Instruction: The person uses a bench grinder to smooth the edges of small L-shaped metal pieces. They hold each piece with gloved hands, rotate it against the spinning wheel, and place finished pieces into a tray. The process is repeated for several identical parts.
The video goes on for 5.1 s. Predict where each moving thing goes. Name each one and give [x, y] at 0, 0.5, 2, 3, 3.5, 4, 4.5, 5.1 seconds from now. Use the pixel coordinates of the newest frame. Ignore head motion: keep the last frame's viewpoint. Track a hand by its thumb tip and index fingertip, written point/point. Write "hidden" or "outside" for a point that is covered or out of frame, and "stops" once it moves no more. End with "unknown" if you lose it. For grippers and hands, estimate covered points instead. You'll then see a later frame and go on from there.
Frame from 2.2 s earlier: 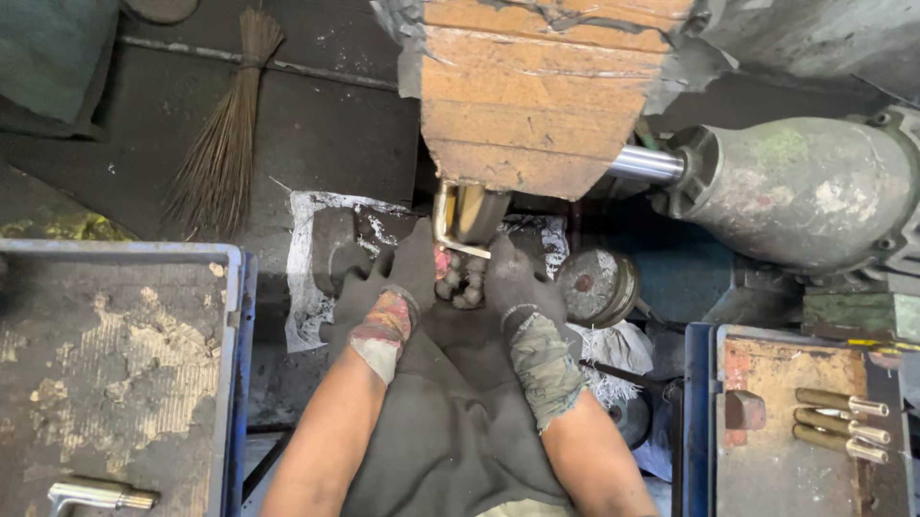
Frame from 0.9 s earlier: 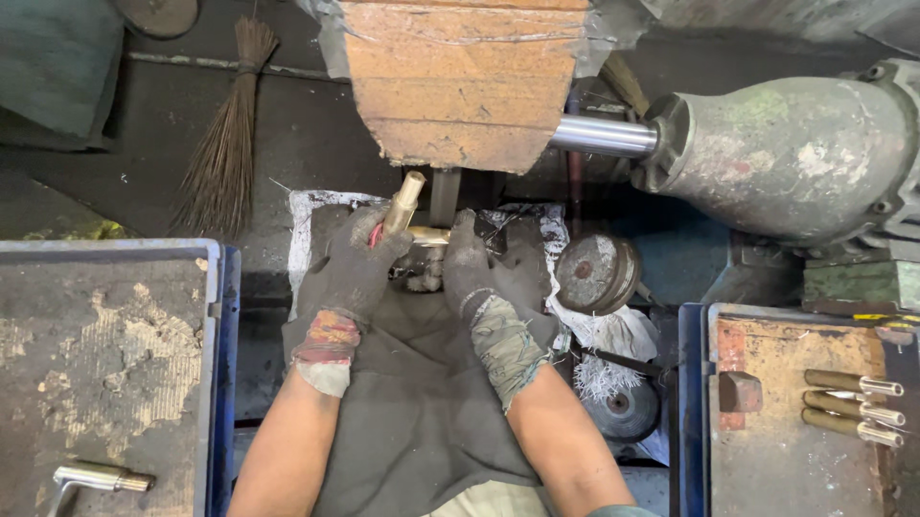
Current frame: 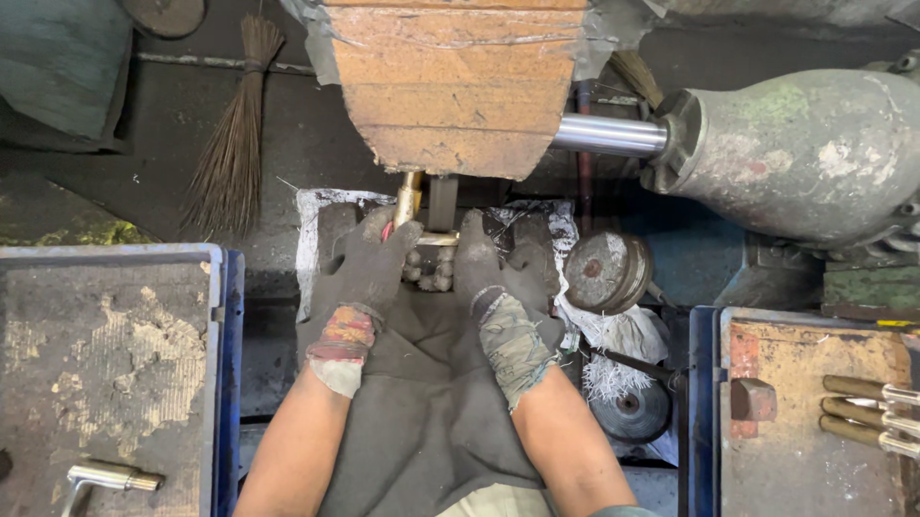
L-shaped brass piece: [417, 233] [415, 233] [439, 254] [396, 236] [382, 269] [475, 331] [498, 253] [500, 246]
left hand: [417, 227]/[415, 214] [417, 223]/[415, 218] [426, 262]/[411, 236] [405, 235]/[400, 236] [388, 259]/[388, 281] [372, 273]/[400, 274] [438, 239]/[458, 251] [448, 229]/[468, 239]
right hand: [475, 215]/[445, 241] [471, 213]/[446, 237] [455, 279]/[434, 258] [423, 252]/[417, 265] [423, 277]/[406, 279] [455, 359]/[463, 297] [497, 263]/[502, 232] [498, 247]/[504, 233]

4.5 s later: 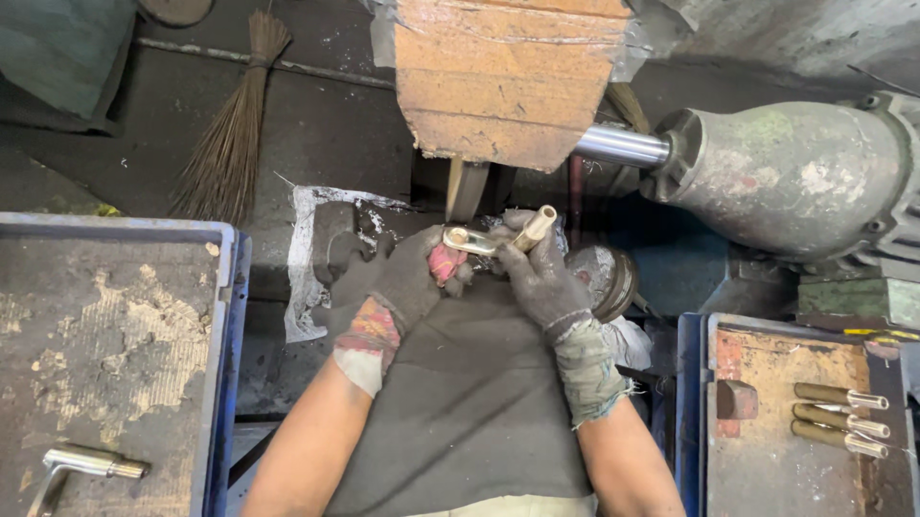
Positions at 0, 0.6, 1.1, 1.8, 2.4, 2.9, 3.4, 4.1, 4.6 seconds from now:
L-shaped brass piece: [503, 246] [502, 242] [506, 244] [491, 254] [494, 237] [484, 234] [496, 242] [498, 236] [496, 234]
left hand: [445, 231]/[463, 243] [450, 225]/[469, 236] [461, 238]/[474, 244] [448, 238]/[467, 243] [461, 221]/[468, 233] [443, 221]/[458, 237] stops
right hand: [504, 253]/[510, 225] [503, 240]/[507, 228] [511, 246]/[507, 218] [486, 268]/[503, 246] [488, 246]/[503, 212] [481, 252]/[480, 234] [494, 250]/[493, 228] [499, 229]/[512, 203] [501, 232]/[500, 212]

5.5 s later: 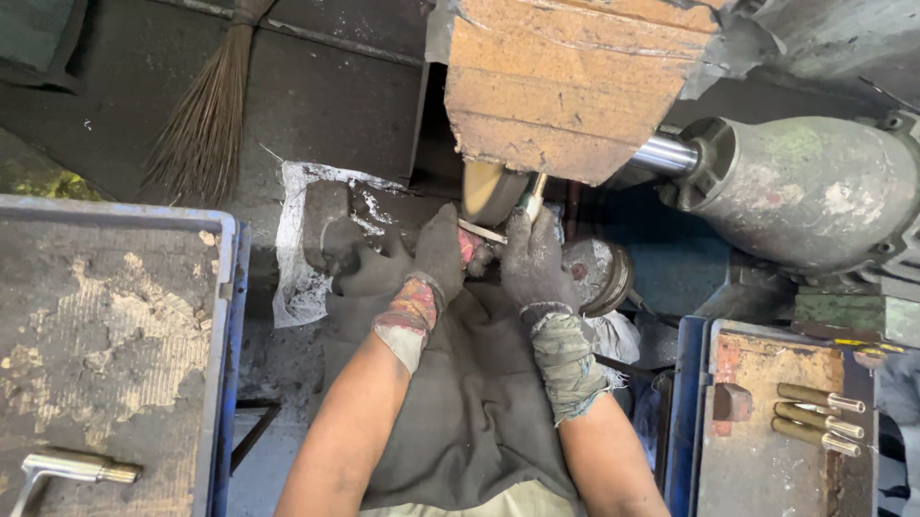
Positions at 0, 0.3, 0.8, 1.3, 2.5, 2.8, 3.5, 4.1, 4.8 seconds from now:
L-shaped brass piece: [507, 234] [497, 231] [509, 253] [504, 246] [474, 231] [469, 233] [470, 235] [470, 237] [498, 247]
left hand: [446, 205]/[463, 232] [442, 199]/[455, 220] [441, 215]/[464, 228] [442, 238]/[442, 239] [388, 225]/[419, 219] [386, 220]/[416, 221] [369, 229]/[418, 232] [356, 227]/[422, 228] [442, 219]/[457, 231]
right hand: [515, 233]/[523, 217] [496, 238]/[515, 210] [496, 266]/[520, 234] [487, 259]/[521, 210] [459, 235]/[499, 200] [457, 240]/[490, 200] [445, 236]/[485, 189] [452, 239]/[464, 201] [485, 258]/[513, 223]

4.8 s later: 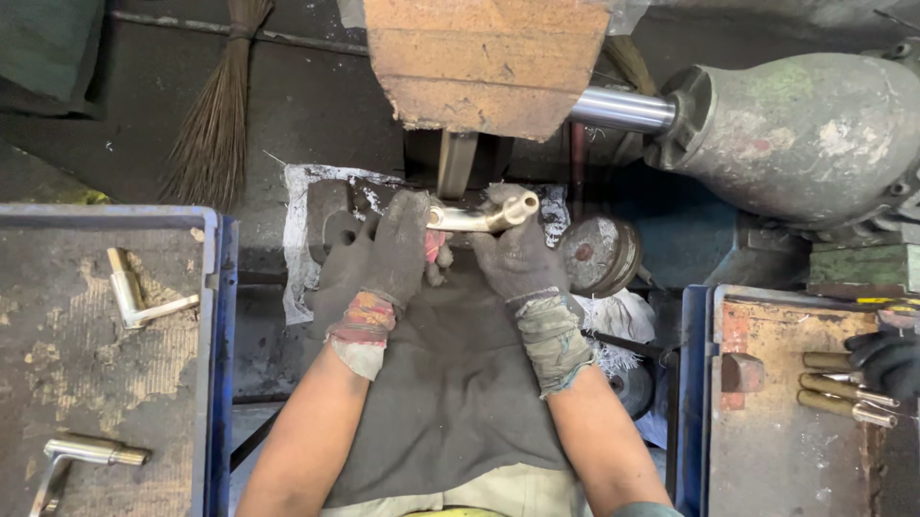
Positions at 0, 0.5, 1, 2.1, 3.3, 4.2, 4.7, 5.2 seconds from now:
L-shaped brass piece: [484, 221] [471, 211] [487, 217] [476, 216] [474, 211] [483, 341] [489, 346] [490, 335]
left hand: [423, 197]/[442, 208] [411, 200]/[426, 211] [426, 194]/[448, 212] [409, 183]/[433, 210] [411, 185]/[434, 213] [489, 229]/[491, 254] [495, 230]/[501, 252] [477, 226]/[472, 244]
right hand: [474, 234]/[498, 196] [452, 217]/[490, 174] [473, 217]/[502, 170] [455, 215]/[482, 176] [450, 210]/[471, 182] [459, 356]/[511, 286] [461, 368]/[499, 299] [466, 352]/[490, 286]

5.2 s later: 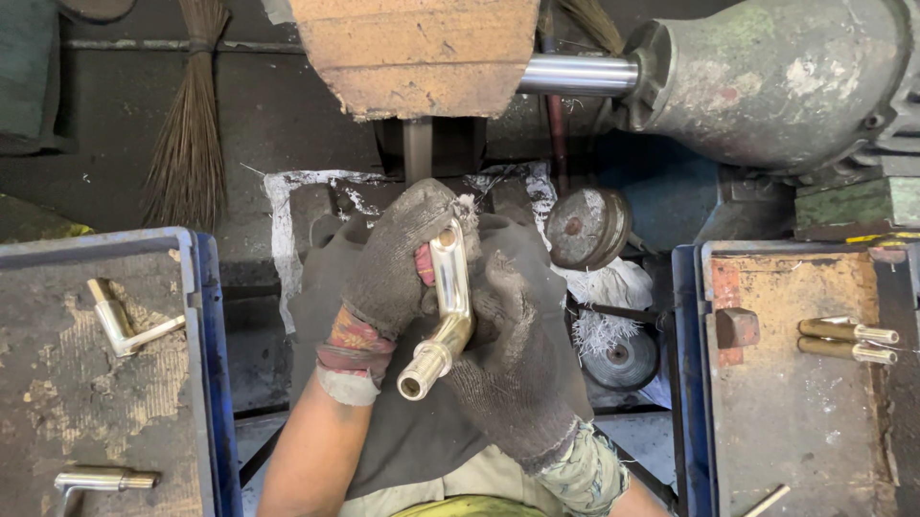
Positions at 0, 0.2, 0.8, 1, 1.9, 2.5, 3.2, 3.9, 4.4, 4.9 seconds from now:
L-shaped brass piece: [454, 316] [449, 313] [449, 309] [453, 297] [447, 201] [445, 197] [446, 193] [457, 323] [467, 325] [436, 200]
left hand: [433, 211]/[430, 229] [429, 203]/[430, 222] [440, 205]/[439, 229] [421, 208]/[433, 230] [385, 187]/[408, 206] [378, 184]/[405, 206] [386, 171]/[403, 194] [427, 213]/[440, 232] [448, 232]/[463, 231] [364, 177]/[387, 212]
right hand: [427, 334]/[441, 266] [431, 333]/[469, 261] [434, 343]/[471, 285] [439, 325]/[479, 269] [452, 201]/[453, 176] [452, 197]/[447, 172] [447, 187]/[447, 169] [437, 357]/[509, 281] [439, 362]/[509, 285] [453, 214]/[443, 199]

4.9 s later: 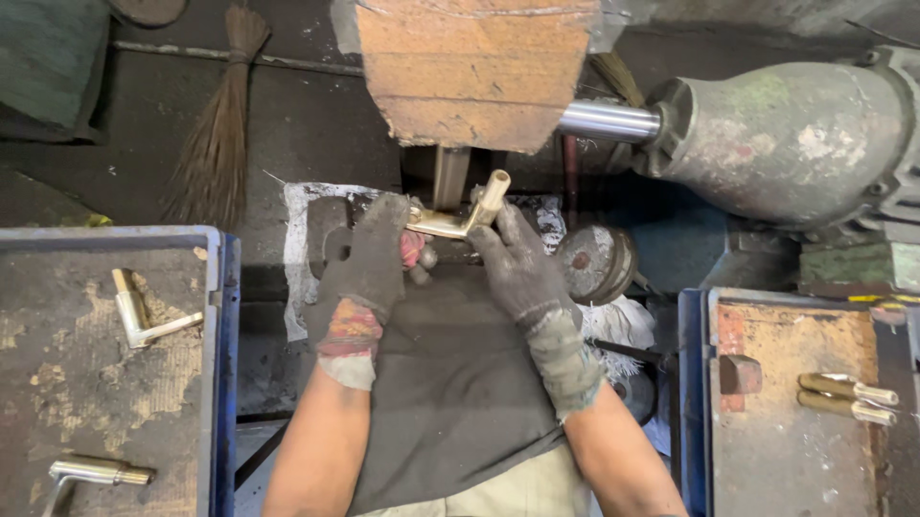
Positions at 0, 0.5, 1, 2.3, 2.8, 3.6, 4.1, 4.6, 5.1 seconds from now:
L-shaped brass piece: [463, 228] [480, 224] [472, 226] [518, 331] [796, 440] [846, 431] stops
reddish-brown polishing compound block: [739, 373] [739, 373] [739, 373] [739, 373] [739, 373] [751, 394] [692, 311] [435, 238] [447, 236]
left hand: [394, 198]/[412, 234] [421, 191]/[438, 221] [406, 194]/[423, 216] [488, 232]/[497, 258] [469, 238]/[477, 261] [454, 227]/[458, 251] [459, 229]/[471, 252] [427, 245]/[426, 243] [430, 229]/[440, 240]
right hand: [477, 242]/[468, 227] [485, 211]/[487, 194] [476, 209]/[472, 198] [505, 362]/[534, 333] [783, 430]/[804, 442] [747, 402]/[794, 412] [696, 315]/[708, 284] [435, 226]/[433, 228] [448, 226]/[445, 224]

